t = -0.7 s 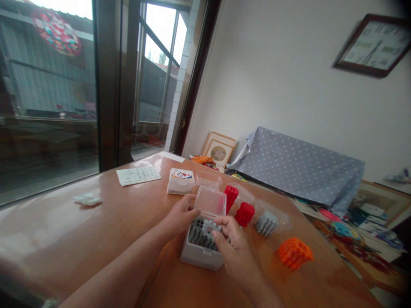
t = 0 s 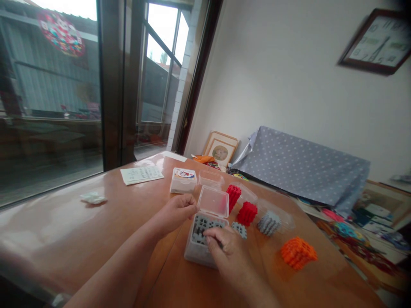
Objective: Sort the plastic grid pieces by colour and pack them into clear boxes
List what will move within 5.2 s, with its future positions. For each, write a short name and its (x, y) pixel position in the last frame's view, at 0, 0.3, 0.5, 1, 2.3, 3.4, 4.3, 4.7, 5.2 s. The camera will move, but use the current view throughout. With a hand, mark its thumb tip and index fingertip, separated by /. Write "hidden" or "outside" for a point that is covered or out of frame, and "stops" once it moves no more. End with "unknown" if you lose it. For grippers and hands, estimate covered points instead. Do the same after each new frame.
grey plastic grid piece: (239, 228) (239, 228) (239, 228) (239, 228) (237, 229) (238, 233) (239, 236) (242, 229) (210, 235)
left hand: (199, 208)/(195, 212) (201, 221)/(200, 226) (201, 225)/(203, 230) (204, 231)/(205, 236) (204, 230)/(203, 236) (205, 230)/(205, 234) (204, 230)/(205, 234) (205, 232)/(205, 236) (203, 234)/(202, 240)
right hand: (210, 240)/(203, 241) (211, 241)/(204, 244) (212, 239)/(205, 242) (214, 241)/(206, 241) (241, 234)/(242, 224) (245, 237)/(250, 235) (242, 244)/(249, 250) (250, 228)/(245, 226) (218, 238)/(216, 240)

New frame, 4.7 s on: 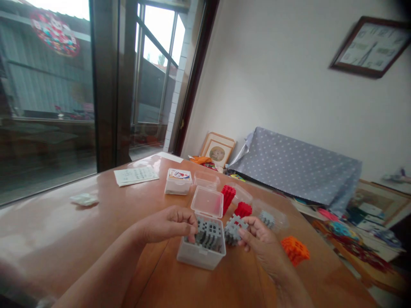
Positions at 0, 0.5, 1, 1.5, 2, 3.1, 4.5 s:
grey plastic grid piece: (236, 229) (203, 236) (198, 242) (198, 243) hidden hidden hidden
grey plastic grid piece: hidden (233, 228) (233, 228) (233, 228) (233, 228) (233, 229) (201, 235)
right hand: (242, 228)/(239, 226) (210, 238)/(208, 241) (206, 242)/(199, 245) (209, 247)/(203, 248) (214, 242)/(208, 244) (236, 232)/(239, 227) (207, 240)/(205, 247)

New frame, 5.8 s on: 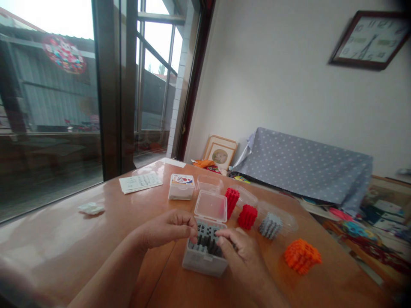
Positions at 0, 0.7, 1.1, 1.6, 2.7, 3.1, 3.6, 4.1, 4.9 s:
grey plastic grid piece: hidden (238, 235) (238, 235) (239, 238) (203, 239) (202, 245) (202, 248) hidden hidden
right hand: (222, 240)/(215, 239) (241, 238)/(242, 230) (241, 240)/(244, 235) (244, 236)/(247, 237) (211, 243)/(209, 248) (211, 245)/(206, 249) (215, 244)/(207, 247) (258, 228)/(256, 230) (241, 240)/(243, 238)

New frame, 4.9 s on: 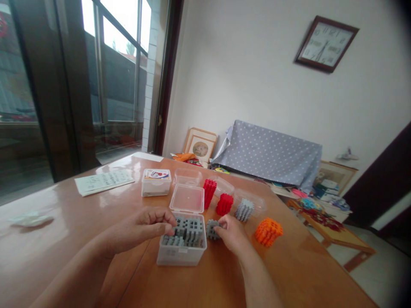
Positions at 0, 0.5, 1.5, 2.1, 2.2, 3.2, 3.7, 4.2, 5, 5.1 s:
grey plastic grid piece: (215, 227) (216, 228) (193, 244) hidden hidden hidden hidden hidden hidden hidden
left hand: (173, 230)/(175, 232) (173, 231)/(176, 231) (174, 237)/(179, 237) (177, 243)/(186, 244) (180, 240)/(187, 244) (182, 248)/(184, 246) (180, 254)/(183, 247) (179, 256)/(183, 248) (173, 254)/(178, 241) (167, 248)/(172, 236)
right hand: (217, 228)/(219, 227) (223, 225)/(223, 224) (207, 243)/(201, 245) (208, 249)/(198, 253) (210, 248)/(199, 250) (224, 222)/(219, 221) (215, 230)/(221, 224) (221, 227)/(223, 222) (218, 233)/(226, 238) (216, 237)/(226, 242)

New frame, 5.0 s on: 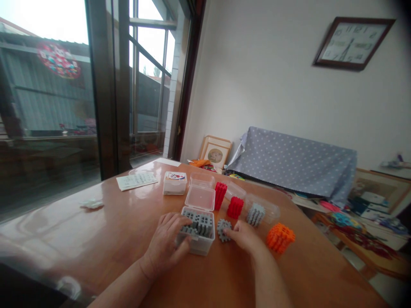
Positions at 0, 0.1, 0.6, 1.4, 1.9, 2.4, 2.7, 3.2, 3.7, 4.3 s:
grey plastic grid piece: (224, 228) (224, 228) (224, 229) (205, 226) (202, 229) (202, 229) (201, 231) (201, 233) (200, 235) hidden
left hand: (186, 238)/(190, 227) (182, 232)/(186, 222) (173, 222)/(179, 219) (178, 224)/(182, 222) (181, 226)/(188, 225) (188, 233)/(194, 229) (188, 233)/(193, 230) (189, 233)/(193, 229) (189, 232)/(193, 230) (188, 239)/(193, 230)
right hand: (227, 231)/(235, 236) (225, 234)/(235, 240) (228, 234)/(234, 238) (214, 228)/(211, 231) (211, 230)/(207, 233) (211, 229)/(207, 232) (210, 232)/(207, 235) (209, 232)/(204, 236) (207, 234)/(204, 238) (199, 243)/(200, 236)

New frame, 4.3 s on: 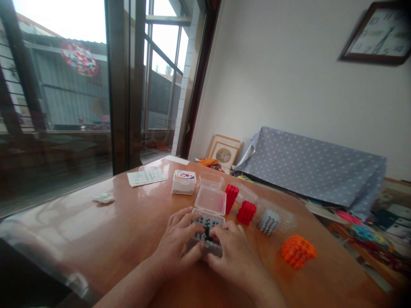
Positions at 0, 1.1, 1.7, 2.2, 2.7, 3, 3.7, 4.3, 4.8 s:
grey plastic grid piece: hidden hidden hidden (236, 233) (236, 231) (237, 232) (218, 228) (216, 237) (215, 239)
left hand: (198, 244)/(204, 235) (198, 245)/(205, 229) (203, 256)/(210, 244) stops
right hand: (210, 251)/(212, 242) (213, 250)/(215, 242) (223, 247)/(218, 235) (243, 227)/(243, 222) (236, 236)/(241, 231) (240, 233)/(243, 230) (230, 228)/(229, 232) (226, 237)/(224, 240) (227, 240)/(224, 243)

